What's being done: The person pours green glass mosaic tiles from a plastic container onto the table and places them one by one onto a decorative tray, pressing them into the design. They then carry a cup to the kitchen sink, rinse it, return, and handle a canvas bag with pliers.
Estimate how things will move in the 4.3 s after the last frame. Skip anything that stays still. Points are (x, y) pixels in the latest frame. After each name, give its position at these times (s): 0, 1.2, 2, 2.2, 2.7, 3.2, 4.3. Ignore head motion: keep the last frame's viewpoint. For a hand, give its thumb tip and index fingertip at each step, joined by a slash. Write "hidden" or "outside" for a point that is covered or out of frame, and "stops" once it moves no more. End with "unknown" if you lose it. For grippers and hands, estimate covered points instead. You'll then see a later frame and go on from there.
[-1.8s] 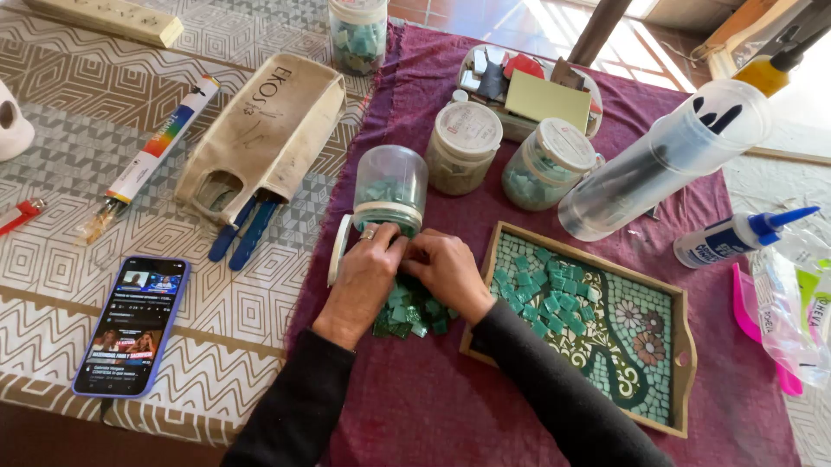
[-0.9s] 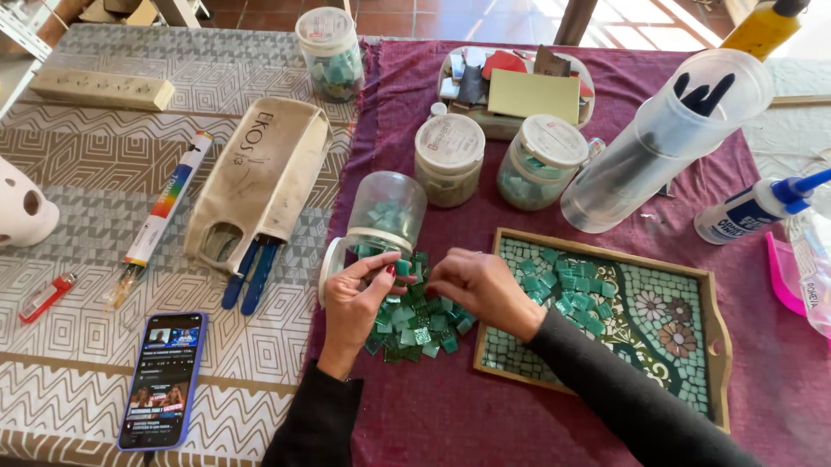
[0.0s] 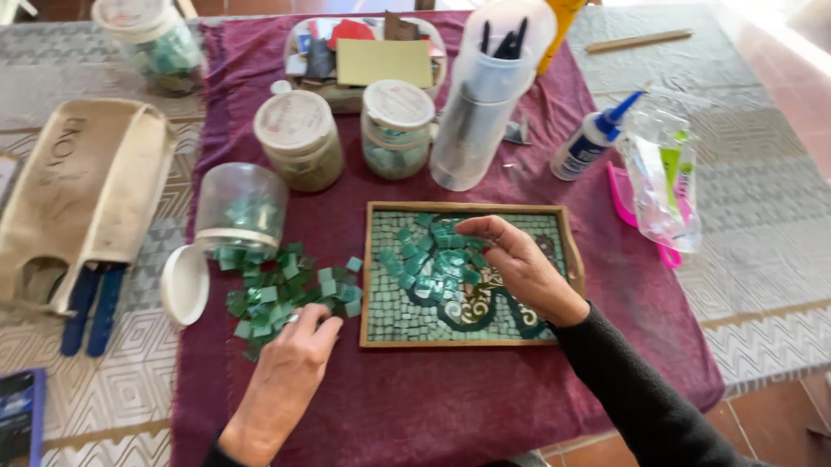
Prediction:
left hand: (327, 340)/(336, 327) (239, 280)/(238, 252) (248, 297)/(240, 258) (213, 288)/(199, 244) (243, 290)/(243, 264) (247, 299)/(235, 259) (273, 332)/(263, 293)
right hand: (491, 257)/(459, 232) (340, 320)/(321, 284) (306, 295)/(305, 291) (313, 276)/(309, 272) (318, 267)/(305, 265) (320, 271)/(308, 268) (326, 284)/(311, 275)

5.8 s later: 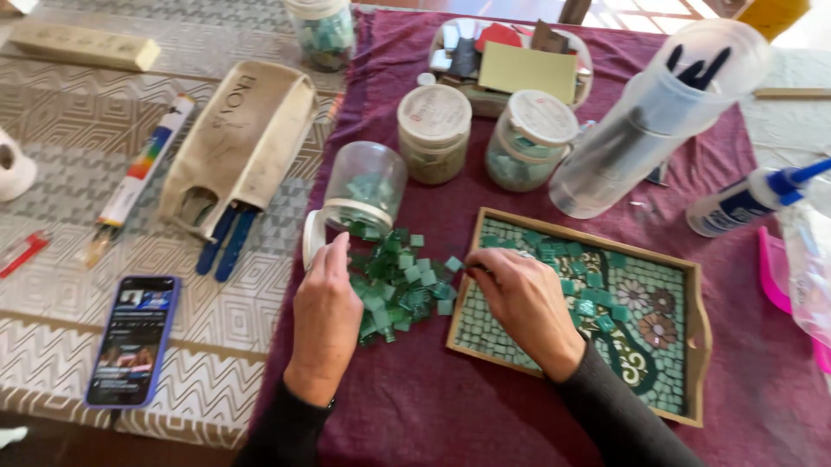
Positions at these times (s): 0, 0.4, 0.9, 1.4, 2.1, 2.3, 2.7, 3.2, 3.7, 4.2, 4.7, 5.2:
left hand: (341, 273)/(346, 232) (348, 289)/(352, 251) (406, 292)/(379, 257) (379, 286)/(375, 258) (340, 280)/(352, 246) (346, 250)/(288, 191) (303, 263)/(338, 210) (285, 276)/(331, 231) (346, 271)/(356, 255) (359, 255)/(349, 218) (354, 244)/(352, 212) (345, 292)/(343, 287)
right hand: (474, 271)/(465, 262) (520, 267)/(520, 252) (431, 278)/(426, 268) (391, 325)/(388, 279) (403, 339)/(402, 288) (434, 302)/(425, 273) (375, 185)/(409, 181) (358, 198)/(373, 179) (445, 298)/(451, 297) (434, 289)/(435, 286) (502, 276)/(504, 256) (361, 245)/(362, 209)

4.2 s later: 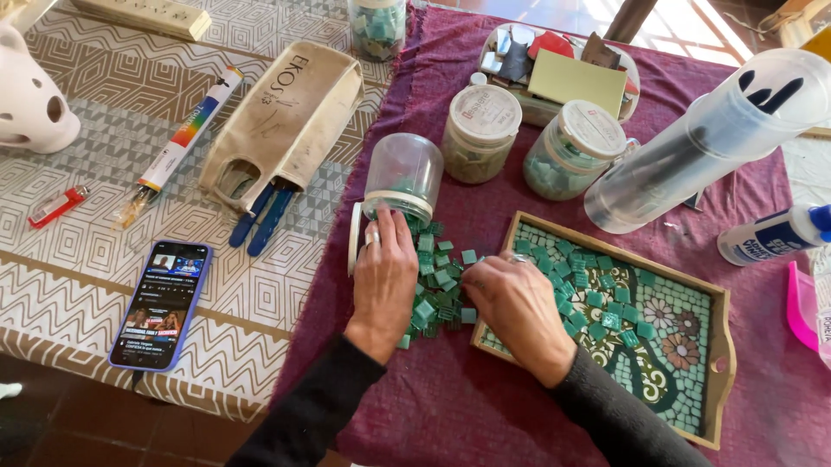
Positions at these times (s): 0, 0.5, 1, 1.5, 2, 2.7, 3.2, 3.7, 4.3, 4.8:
left hand: (393, 247)/(389, 209) (388, 236)/(391, 204) (375, 282)/(374, 277) (376, 284)/(377, 279) (500, 324)/(505, 311) (384, 244)/(392, 235) (391, 239)/(393, 235) (402, 241)/(398, 229) (387, 258)/(401, 246) (430, 273)/(421, 267)
right hand: (468, 288)/(469, 285) (536, 281)/(539, 263) (395, 237)/(400, 202) (396, 242)/(398, 235) (541, 297)/(553, 293) (420, 236)/(411, 235) (437, 238)/(428, 236) (440, 234)/(428, 220) (491, 261)/(484, 251) (468, 281)/(457, 270)

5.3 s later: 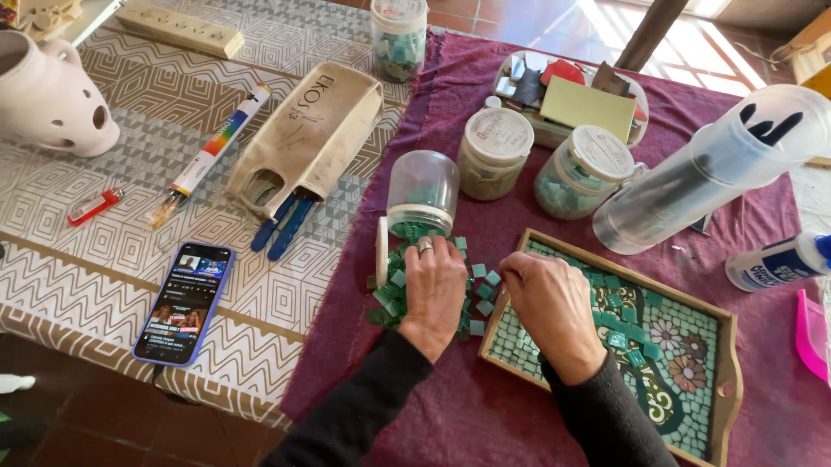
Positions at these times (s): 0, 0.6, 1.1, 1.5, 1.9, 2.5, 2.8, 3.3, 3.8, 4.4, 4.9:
left hand: (450, 255)/(444, 245) (431, 250)/(439, 254) (510, 328)/(522, 304) (409, 245)/(408, 228) (429, 274)/(431, 275) (411, 245)/(413, 239) (407, 238)/(408, 229) (410, 234)/(411, 242) (412, 240)/(406, 248) (475, 275)/(495, 264) (450, 277)/(446, 261)
right hand: (507, 275)/(503, 276) (483, 292)/(487, 286) (548, 267)/(544, 260) (490, 276)/(479, 269) (460, 296)/(449, 270) (551, 289)/(549, 280) (523, 278)/(528, 266) (511, 273)/(505, 264) (481, 296)/(483, 291) (513, 277)/(503, 264) (540, 274)/(536, 261)

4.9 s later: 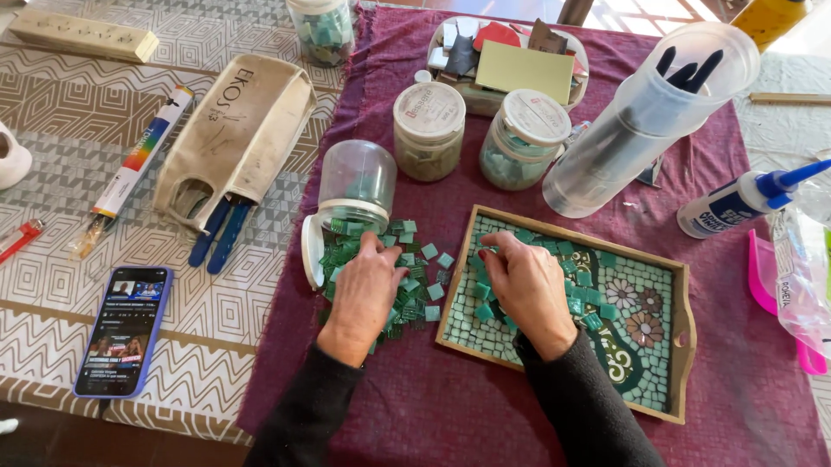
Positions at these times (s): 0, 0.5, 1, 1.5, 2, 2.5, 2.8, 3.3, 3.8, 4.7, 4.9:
left hand: (402, 269)/(398, 252) (365, 278)/(378, 249) (401, 260)/(409, 255) (398, 242)/(412, 238) (377, 267)/(393, 254) (466, 273)/(472, 272) (474, 261)/(493, 253) (347, 273)/(362, 259) (351, 289)/(350, 284) (356, 261)/(346, 265) (356, 261)/(354, 260)
right hand: (489, 256)/(485, 243) (462, 266)/(455, 251) (448, 266)/(437, 254) (462, 257)/(458, 254) (477, 243)/(475, 223) (528, 285)/(523, 285) (552, 263)/(539, 255) (421, 270)/(416, 275) (374, 267)/(372, 257) (431, 290)/(434, 280) (443, 288)/(456, 237)

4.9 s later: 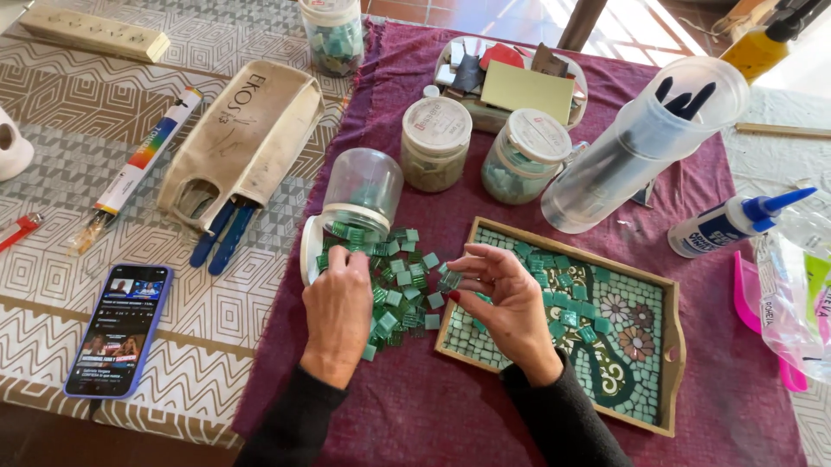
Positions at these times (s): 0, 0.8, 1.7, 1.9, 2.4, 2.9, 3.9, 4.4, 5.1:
left hand: (362, 267)/(360, 266) (344, 271)/(360, 256) (355, 268)/(366, 250) (375, 294)/(394, 283) (398, 332)/(403, 325) (468, 307)/(471, 300) (355, 306)/(368, 282) (362, 312)/(364, 284) (356, 289)/(361, 263)
right hand: (450, 296)/(465, 247) (472, 287)/(456, 255) (410, 326)/(399, 307) (416, 305)/(401, 296) (427, 294)/(418, 266) (521, 292)/(512, 283) (401, 277)/(390, 278) (402, 310)/(393, 297) (451, 264)/(432, 245)

